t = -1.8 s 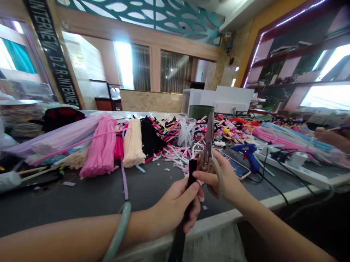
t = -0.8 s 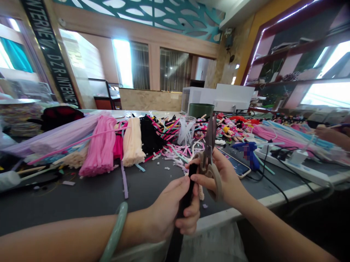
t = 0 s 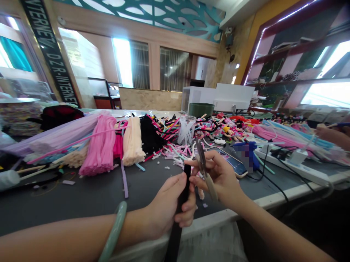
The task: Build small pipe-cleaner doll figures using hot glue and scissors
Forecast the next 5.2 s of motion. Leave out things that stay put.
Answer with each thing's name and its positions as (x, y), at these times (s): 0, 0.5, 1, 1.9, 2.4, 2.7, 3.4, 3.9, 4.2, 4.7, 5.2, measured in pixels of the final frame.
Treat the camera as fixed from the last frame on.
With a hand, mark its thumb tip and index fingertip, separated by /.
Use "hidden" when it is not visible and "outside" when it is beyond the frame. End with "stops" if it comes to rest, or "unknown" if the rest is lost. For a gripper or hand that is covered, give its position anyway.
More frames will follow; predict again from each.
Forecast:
beige-handled scissors: (204, 169) (202, 174) (207, 151) (244, 128) (226, 140) (197, 189) (195, 201) (183, 208) (177, 209) (176, 212) (177, 221)
small bunch of black pipe cleaners: (182, 204) (180, 204) (186, 205) (193, 183) (156, 170) (135, 170) (156, 188) (150, 193) (146, 197) (139, 212) (136, 222)
left hand: (185, 172)/(193, 188) (185, 173)/(191, 188) (194, 180)/(198, 202) (198, 183)/(197, 196) (163, 163)/(161, 176) (142, 164)/(139, 178) (157, 186)/(155, 203) (153, 191)/(150, 207) (151, 197)/(147, 206) (150, 199)/(145, 212) (147, 204)/(144, 221)
right hand: (193, 182)/(200, 166) (190, 185)/(199, 169) (194, 179)/(199, 163) (225, 142)/(232, 135) (216, 142)/(223, 146) (192, 207)/(195, 193) (187, 225)/(193, 216) (173, 219)/(198, 236) (163, 218)/(187, 235) (167, 223)/(187, 233) (167, 233)/(193, 252)

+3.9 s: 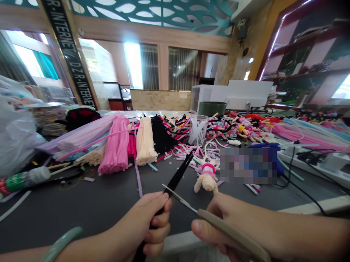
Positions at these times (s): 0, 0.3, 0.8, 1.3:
beige-handled scissors: (202, 214) (196, 214) (195, 218) (197, 228)
small bunch of black pipe cleaners: (166, 195) (162, 198) (156, 213) (154, 223)
left hand: (169, 193)/(167, 210) (167, 199)/(163, 209) (166, 201)/(161, 214) (163, 206)/(161, 224)
right hand: (193, 227)/(220, 247) (181, 223)/(209, 245) (185, 229)/(208, 242) (186, 240)/outside

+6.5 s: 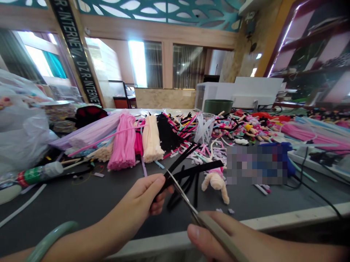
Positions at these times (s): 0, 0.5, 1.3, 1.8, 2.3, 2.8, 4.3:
beige-handled scissors: (198, 216) (196, 221) (197, 220) (195, 219) (202, 218) (286, 208) (249, 181)
small bunch of black pipe cleaners: (164, 185) (164, 188) (166, 187) (164, 192) (149, 186) (138, 180) hidden
cream and pink pipe-cleaner doll: (215, 177) (215, 177) (215, 177) (215, 177) (215, 177) (215, 177) (207, 131)
left hand: (169, 176)/(172, 195) (175, 183)/(171, 200) (172, 187)/(166, 208) (171, 188)/(164, 207) (158, 184)/(147, 205) (148, 185)/(146, 179) (208, 128)/(209, 130)
right hand: (188, 228)/(200, 246) (179, 240)/(192, 252) (176, 241)/(190, 245) (177, 228)/(197, 246) (193, 230)/(210, 238) (287, 213)/(294, 224) (252, 189)/(259, 190)

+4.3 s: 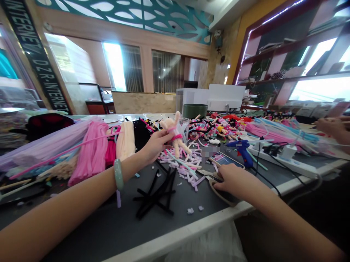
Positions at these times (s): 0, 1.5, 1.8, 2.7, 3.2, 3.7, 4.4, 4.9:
beige-handled scissors: (215, 178) (256, 169) (258, 167) (212, 164) (206, 166) (205, 172) stops
short cream pipe-cleaner piece: hidden (197, 164) (195, 169) (174, 158) (172, 158) (171, 159) (174, 160) (175, 159)
left hand: (176, 133)/(179, 135) (196, 165)/(194, 166) (191, 169)/(191, 170) (180, 155)/(177, 150) (174, 153)/(180, 151) (169, 143)/(179, 154) (175, 147)/(185, 156) (179, 151)/(186, 157)
right hand: (218, 185)/(223, 184) (252, 171)/(266, 175) (253, 169)/(268, 174) (207, 172)/(218, 169) (201, 172)/(212, 171) (204, 175)/(207, 172) (215, 178)/(213, 177) (216, 178)/(213, 177)

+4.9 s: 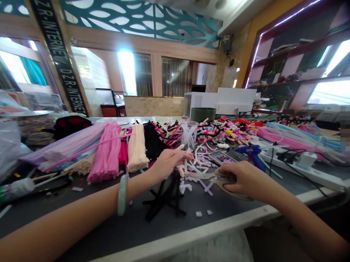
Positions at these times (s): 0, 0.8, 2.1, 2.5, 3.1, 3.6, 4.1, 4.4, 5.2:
beige-handled scissors: (215, 175) (215, 177) (222, 167) (221, 165) (221, 167) (220, 175) (221, 178) (221, 182) (220, 176)
short cream pipe-cleaner piece: (184, 160) (186, 160) (187, 163) (190, 162) (192, 166) (190, 165) (191, 163) (189, 163) (187, 166)
left hand: (189, 153)/(195, 159) (188, 152)/(195, 157) (188, 165)/(193, 157) (190, 167)/(195, 156) (192, 167)/(197, 157) (188, 164)/(198, 159) (193, 166)/(196, 166) (193, 166)/(194, 161) (194, 164)/(192, 149)
right hand: (226, 182)/(222, 181) (224, 185)/(226, 182) (233, 178)/(233, 171) (231, 178)/(230, 167) (225, 179)/(229, 170) (227, 186)/(226, 180) (231, 186)/(231, 184) (235, 190)/(233, 190) (227, 188)/(227, 183)

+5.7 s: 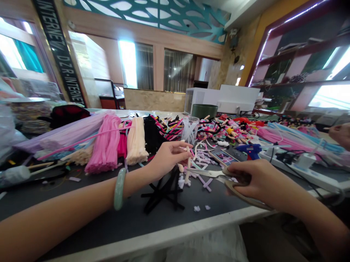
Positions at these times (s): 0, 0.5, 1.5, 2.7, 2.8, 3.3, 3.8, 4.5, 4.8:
beige-handled scissors: (221, 175) (220, 173) (218, 176) (216, 179) (216, 177) (218, 188) (213, 188) (217, 181) (228, 173)
short cream pipe-cleaner piece: (189, 162) (189, 163) (186, 163) (184, 162) (184, 162) (182, 162) (182, 161) (187, 161) (190, 155)
left hand: (194, 155)/(195, 149) (193, 151)/(195, 154) (190, 151)/(193, 151) (188, 150)/(191, 151) (187, 149)/(191, 151) (189, 144)/(187, 148) (186, 141)/(184, 145) stops
right hand: (229, 186)/(230, 184) (229, 183)/(229, 181) (221, 190)/(225, 186) (222, 194)/(228, 191) (220, 190)/(225, 186) (225, 205)/(231, 197) (221, 207)/(228, 198) (227, 193)/(229, 194) (226, 187)/(229, 180)

